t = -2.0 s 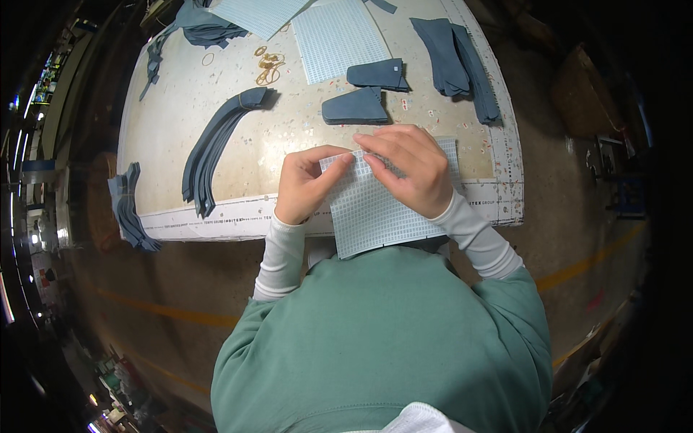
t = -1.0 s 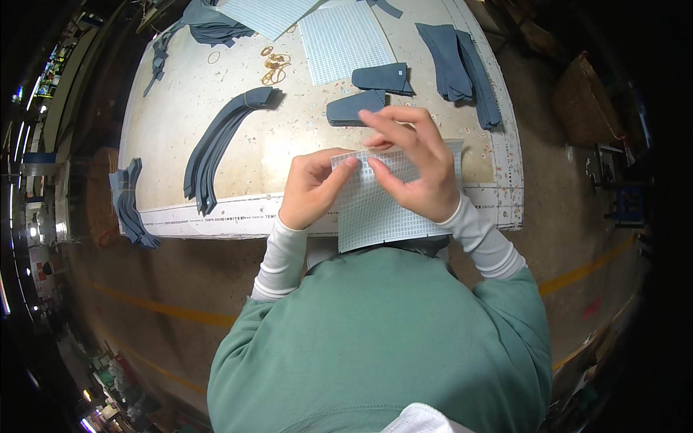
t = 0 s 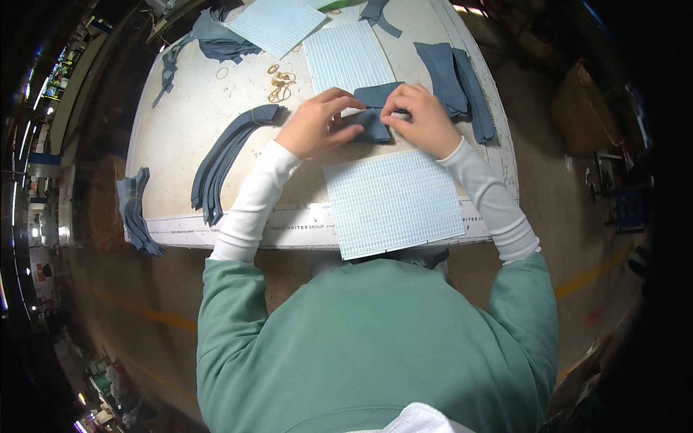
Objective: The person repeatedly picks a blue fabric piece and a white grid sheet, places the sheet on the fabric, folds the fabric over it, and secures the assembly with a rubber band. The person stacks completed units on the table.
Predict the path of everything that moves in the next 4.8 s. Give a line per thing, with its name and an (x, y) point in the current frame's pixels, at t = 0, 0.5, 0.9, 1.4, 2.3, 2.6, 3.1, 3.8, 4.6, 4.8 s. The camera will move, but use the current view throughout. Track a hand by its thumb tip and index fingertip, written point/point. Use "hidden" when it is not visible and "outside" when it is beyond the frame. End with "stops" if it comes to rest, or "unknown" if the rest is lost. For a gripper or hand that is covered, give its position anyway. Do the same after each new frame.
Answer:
left hand: (357, 131)/(360, 109) (362, 142)/(364, 116) (360, 138)/(365, 117) (358, 134)/(364, 117) (365, 146)/(364, 117) (362, 135)/(363, 115) (360, 134)/(363, 118) (363, 144)/(362, 125) (363, 132)/(365, 110) (364, 146)/(364, 121)
right hand: (386, 119)/(387, 116) (381, 116)/(385, 114) (380, 125)/(380, 123) (387, 119)/(388, 110) (381, 121)/(379, 111) (388, 121)/(384, 104) (388, 114)/(387, 100) (395, 112)/(383, 65) (385, 122)/(372, 61) (384, 123)/(359, 70)

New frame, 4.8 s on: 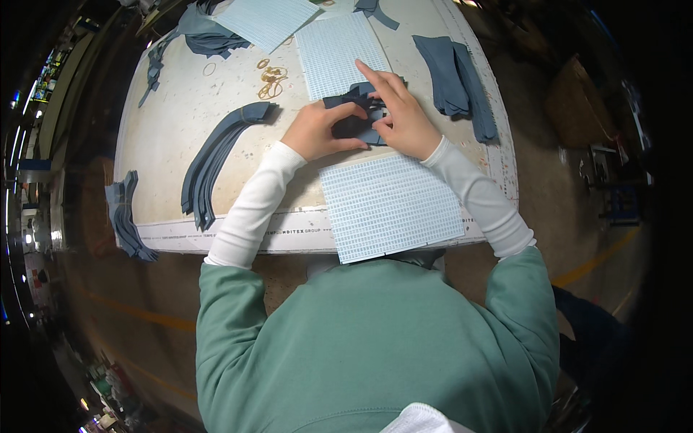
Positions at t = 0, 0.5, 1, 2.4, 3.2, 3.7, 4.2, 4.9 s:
left hand: (360, 144)/(360, 117) (348, 125)/(360, 111) (349, 129)/(356, 100) (341, 163)/(345, 164) (309, 145)/(304, 141) (360, 142)/(358, 119) (359, 141)/(362, 117) (355, 136)/(359, 120)
right hand: (381, 120)/(355, 65) (384, 119)/(362, 63) (381, 98)/(374, 75) (362, 166)/(363, 157) (387, 127)/(386, 117) (375, 126)/(377, 123) (375, 124)/(376, 121) (383, 114)/(381, 101)

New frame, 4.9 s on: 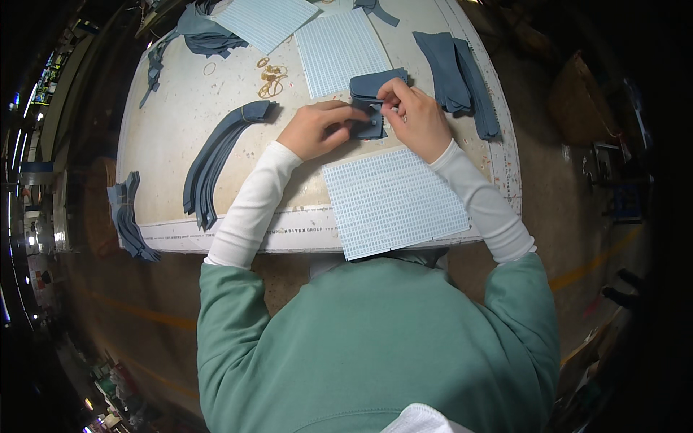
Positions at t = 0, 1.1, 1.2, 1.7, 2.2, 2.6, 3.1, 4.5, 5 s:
stack of short blue fabric pieces: (361, 123) (358, 124) (357, 124) (356, 124) (364, 125) (366, 91) (388, 88) (337, 114) (330, 112)
stack of short blue fabric pieces: (377, 84) (377, 84) (377, 84) (377, 84) (377, 84) hidden hidden (343, 120) (337, 117)
left hand: (356, 134)/(360, 118) (360, 144)/(360, 120) (361, 145)/(361, 120) (355, 140)/(363, 117) (344, 141)/(346, 126) (346, 100)/(343, 85) (374, 109)/(362, 76) (347, 134)/(337, 103) (339, 129)/(328, 103)
right hand: (384, 111)/(382, 98) (377, 119)/(372, 102) (379, 117)/(372, 101) (376, 124)/(372, 109) (384, 131)/(373, 109) (377, 90)/(376, 72) (393, 84)/(401, 57) (307, 61)/(304, 59) (290, 56)/(289, 51)

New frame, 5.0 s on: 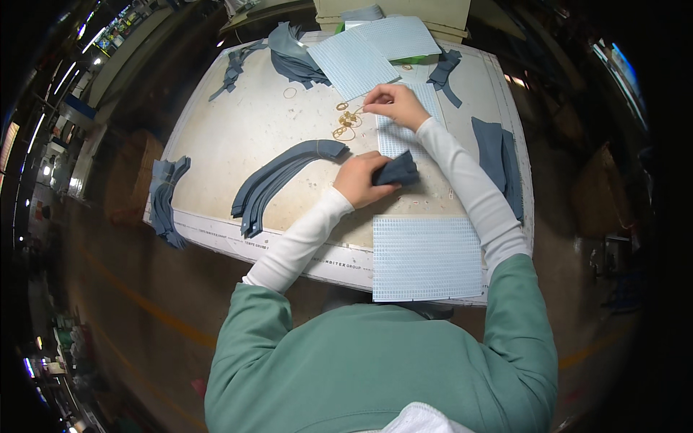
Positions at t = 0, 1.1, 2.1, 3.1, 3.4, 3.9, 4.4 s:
stack of short blue fabric pieces: (393, 170) (404, 162) (380, 186) (305, 186) stops
stack of short blue fabric pieces: (395, 175) hidden (384, 189) hidden hidden hidden hidden
stack of long flared blue fabric pieces: (489, 152) (489, 152) (489, 152) (489, 147) (485, 149) (456, 161) (428, 176)
tan rubber band: (358, 110) (401, 158) (374, 185) hidden hidden hidden (295, 183)
left hand: (393, 187)/(390, 161) (403, 158)/(407, 156) (377, 203)/(361, 176) (476, 151)/(473, 158) (472, 151)/(455, 153) (441, 152)/(438, 153) (395, 178)/(395, 153)
right hand: (368, 109)/(368, 104) (399, 169)/(394, 154) (400, 171)/(396, 154) (480, 157)/(501, 138) (482, 156)/(496, 144) (482, 149)/(473, 145) (435, 177)/(439, 154)

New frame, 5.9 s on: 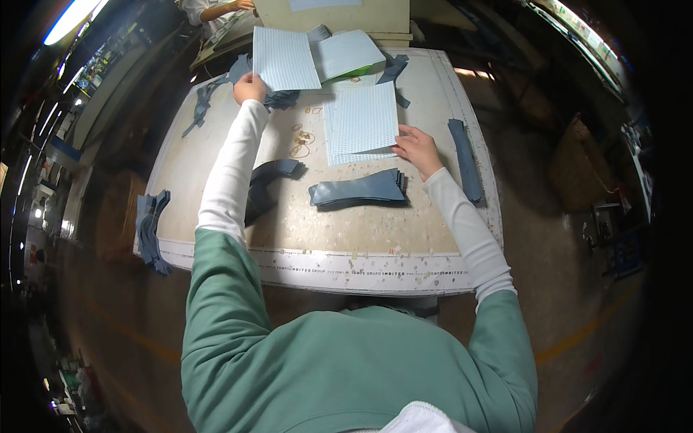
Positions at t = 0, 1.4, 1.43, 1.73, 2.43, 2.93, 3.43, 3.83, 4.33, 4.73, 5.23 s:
white grid sticker sheet: (284, 60) (398, 244) (399, 244) (398, 249) (397, 260) (405, 259) (397, 256) (399, 256) (389, 249) stops
left hand: (259, 74)/(255, 74) (358, 211)/(355, 206) (356, 213)/(353, 210) (357, 215)/(357, 216) (353, 215)/(352, 209) (354, 234)/(353, 230) (359, 232)/(359, 224) (365, 230)/(362, 229) (365, 218)/(365, 218) (370, 223)/(369, 224) (362, 218)/(363, 218)
right hand: (399, 138)/(400, 126) (413, 207)/(413, 207) (414, 207)/(414, 206) (380, 213)/(377, 204) (371, 220)/(374, 217) (367, 229)/(371, 225) (385, 215)/(392, 214) (383, 218)/(390, 216) (405, 207)/(409, 207) (390, 215)/(398, 209) (393, 213)/(393, 206)

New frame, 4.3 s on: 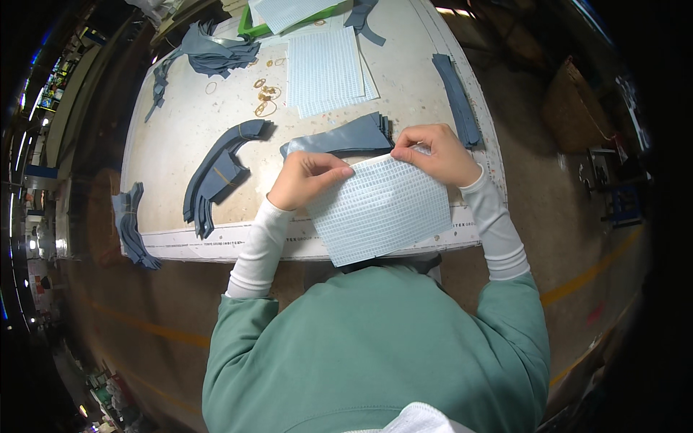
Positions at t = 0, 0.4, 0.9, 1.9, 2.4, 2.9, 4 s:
right hand: (393, 156)/(398, 156) (377, 167)/(385, 159) (380, 164)/(378, 156) (377, 169)/(373, 159) (370, 178)/(351, 149) (363, 176)/(338, 151) (378, 148)/(374, 102)

